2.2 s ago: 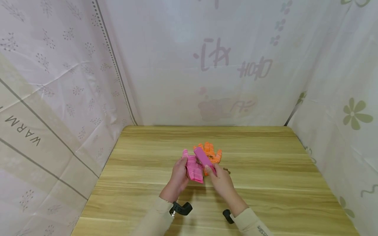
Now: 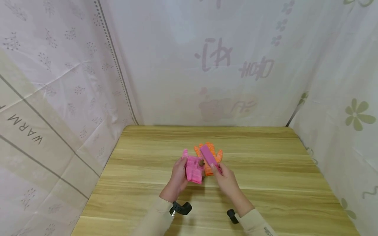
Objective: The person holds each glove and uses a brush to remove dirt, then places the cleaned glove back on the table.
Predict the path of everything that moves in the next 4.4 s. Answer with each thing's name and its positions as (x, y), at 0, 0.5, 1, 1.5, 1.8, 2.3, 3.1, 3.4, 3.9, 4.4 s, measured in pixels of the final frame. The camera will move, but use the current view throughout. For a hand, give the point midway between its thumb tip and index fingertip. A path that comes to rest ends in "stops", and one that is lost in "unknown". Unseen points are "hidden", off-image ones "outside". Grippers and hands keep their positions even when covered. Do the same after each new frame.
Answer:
pink knit glove: (193, 168) (195, 173) (192, 174) (191, 175) (190, 175) (189, 174) (191, 170) (194, 173) (200, 181) (201, 183)
pink cleaning brush: (210, 159) (203, 160) (206, 165) (208, 167) (209, 169) (210, 170) (210, 163) (204, 161) (199, 161) (200, 161)
left hand: (195, 157) (197, 159) (194, 161) (192, 162) (192, 162) (190, 161) (194, 160) (200, 161) (206, 162) (207, 163)
right hand: (218, 167) (213, 168) (215, 172) (218, 176) (219, 177) (221, 178) (217, 173) (212, 172) (205, 172) (206, 174)

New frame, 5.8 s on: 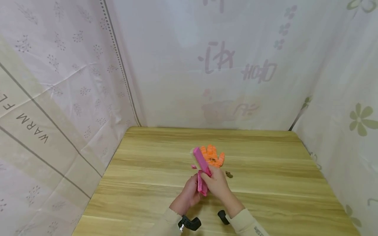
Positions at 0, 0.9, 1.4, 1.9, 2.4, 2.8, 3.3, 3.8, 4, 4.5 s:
pink knit glove: (201, 183) (201, 175) (202, 175) (200, 175) (198, 172) (198, 171) (200, 176) (198, 177) (198, 177) (196, 175)
pink cleaning brush: (202, 162) (210, 163) (213, 162) (213, 164) (213, 163) (211, 163) (201, 165) (198, 169) stops
left hand: (211, 174) (203, 167) (207, 168) (203, 166) (199, 164) (199, 164) (203, 166) (201, 167) stops
right hand: (207, 174) (218, 177) (219, 177) (217, 175) (218, 176) (218, 175) (208, 173) (205, 178) (207, 179) (210, 180)

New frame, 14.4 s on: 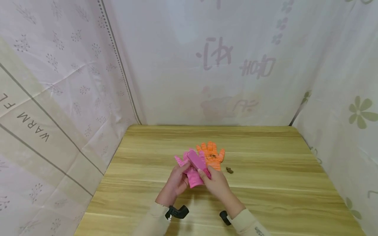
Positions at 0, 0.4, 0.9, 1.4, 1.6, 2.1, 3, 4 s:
pink knit glove: (192, 169) (191, 169) (190, 169) (191, 168) (190, 168) (190, 169) (191, 169) (182, 162)
pink cleaning brush: (198, 163) (202, 163) (202, 161) (200, 164) (204, 164) (205, 164) (206, 164) (235, 164)
left hand: (198, 160) (196, 160) (195, 160) (194, 160) (194, 161) (195, 160) (195, 161) (184, 155)
right hand: (207, 172) (212, 173) (211, 172) (210, 174) (213, 173) (213, 174) (216, 174) (245, 170)

